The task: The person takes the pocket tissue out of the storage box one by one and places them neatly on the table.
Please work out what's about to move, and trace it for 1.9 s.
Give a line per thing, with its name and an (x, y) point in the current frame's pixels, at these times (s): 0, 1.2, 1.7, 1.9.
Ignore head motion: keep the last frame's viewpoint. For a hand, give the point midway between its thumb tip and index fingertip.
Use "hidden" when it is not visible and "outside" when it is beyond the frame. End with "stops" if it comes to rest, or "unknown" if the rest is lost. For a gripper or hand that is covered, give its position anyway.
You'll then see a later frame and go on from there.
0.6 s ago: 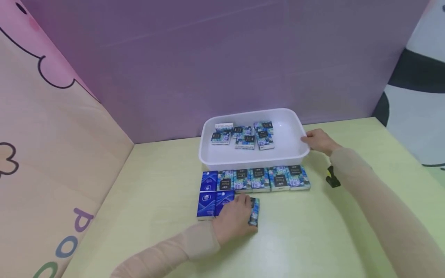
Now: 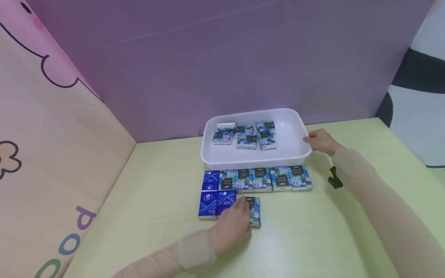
blue floral tissue pack: (253, 211) (248, 202) stops
left hand: (250, 212) (245, 203) (255, 171) unknown

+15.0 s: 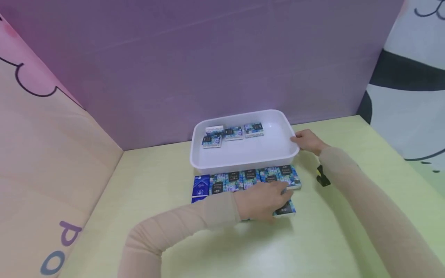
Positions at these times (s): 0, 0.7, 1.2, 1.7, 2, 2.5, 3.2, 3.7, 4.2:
blue floral tissue pack: (285, 208) (284, 220) (286, 221) (284, 215) (283, 209) (282, 205) (282, 205) (277, 203) (277, 203)
left hand: (285, 206) (285, 218) (289, 219) (286, 212) (283, 207) (283, 202) (280, 203) (274, 182) unknown

